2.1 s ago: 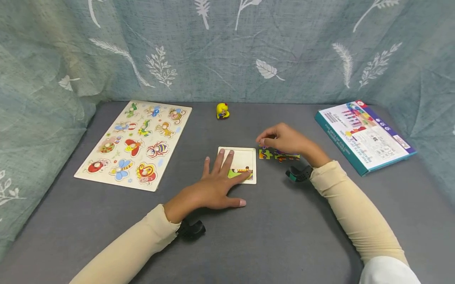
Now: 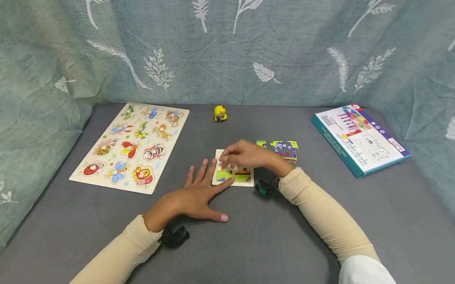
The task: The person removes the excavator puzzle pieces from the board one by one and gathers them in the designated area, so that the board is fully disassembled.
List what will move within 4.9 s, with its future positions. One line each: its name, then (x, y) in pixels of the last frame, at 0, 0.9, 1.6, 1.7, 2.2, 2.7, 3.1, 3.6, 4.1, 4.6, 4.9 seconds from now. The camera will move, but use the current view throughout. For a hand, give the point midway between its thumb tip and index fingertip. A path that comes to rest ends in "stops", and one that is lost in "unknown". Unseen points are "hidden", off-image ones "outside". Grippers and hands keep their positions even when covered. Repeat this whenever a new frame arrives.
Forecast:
green and blue corner puzzle piece: (222, 176) (222, 176) (222, 176) (222, 176) (222, 175) (222, 176) (223, 175) (227, 171) (237, 168) (249, 166) (257, 166)
right hand: (214, 159) (213, 160) (212, 159) (211, 159) (211, 165) (212, 169) (212, 170) (216, 163) (224, 159) (237, 156) (244, 157)

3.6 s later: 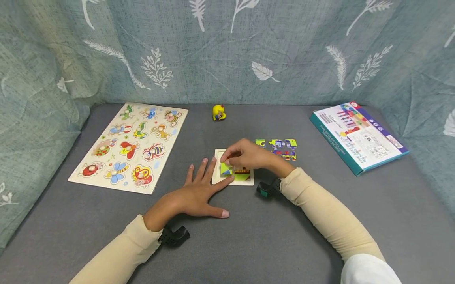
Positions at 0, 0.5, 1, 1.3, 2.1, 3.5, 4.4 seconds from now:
green and blue corner puzzle piece: (226, 170) (236, 167) (248, 164) (257, 165) (262, 168) stops
right hand: (215, 162) (224, 158) (236, 155) (243, 156) (250, 160) (242, 154) (227, 156)

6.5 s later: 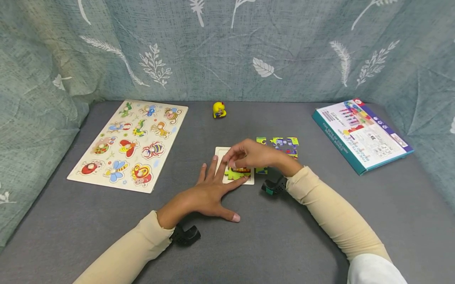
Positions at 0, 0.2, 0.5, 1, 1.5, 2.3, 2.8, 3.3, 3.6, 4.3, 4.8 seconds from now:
green edge puzzle piece: (233, 174) (233, 174) (233, 174) (235, 170) (243, 167) (262, 162) (269, 163) (275, 167) (277, 169) stops
right hand: (220, 164) (221, 165) (223, 168) (225, 164) (232, 161) (249, 156) (255, 157) (261, 160) (262, 163) (265, 161) (263, 159)

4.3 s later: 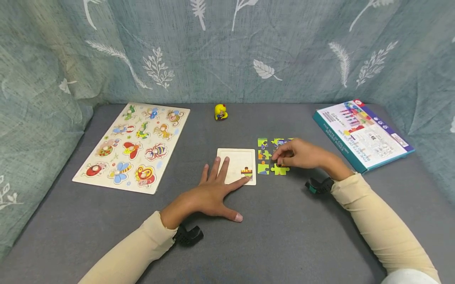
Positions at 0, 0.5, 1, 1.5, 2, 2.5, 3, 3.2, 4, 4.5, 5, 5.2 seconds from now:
green and orange corner puzzle piece: (247, 174) (247, 174) (247, 174) (247, 174) (247, 174) (247, 174) (247, 174) (247, 174) (247, 174) (253, 168) (260, 168) (263, 168)
right hand: (266, 161) (264, 159) (255, 157) (245, 160) (239, 162) (237, 162) (237, 160) (236, 161) (238, 171) (243, 163) (249, 163) (250, 162)

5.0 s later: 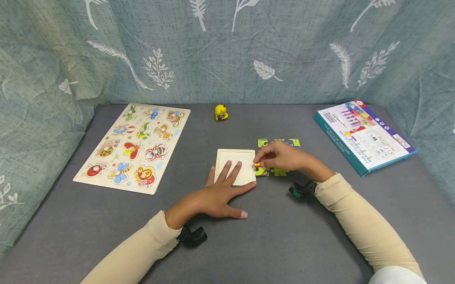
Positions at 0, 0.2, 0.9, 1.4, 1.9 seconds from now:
green and orange corner puzzle piece: (260, 169) (263, 169) (278, 166) (287, 167) (295, 168)
right hand: (249, 163) (250, 163) (266, 161) (275, 161) (283, 163)

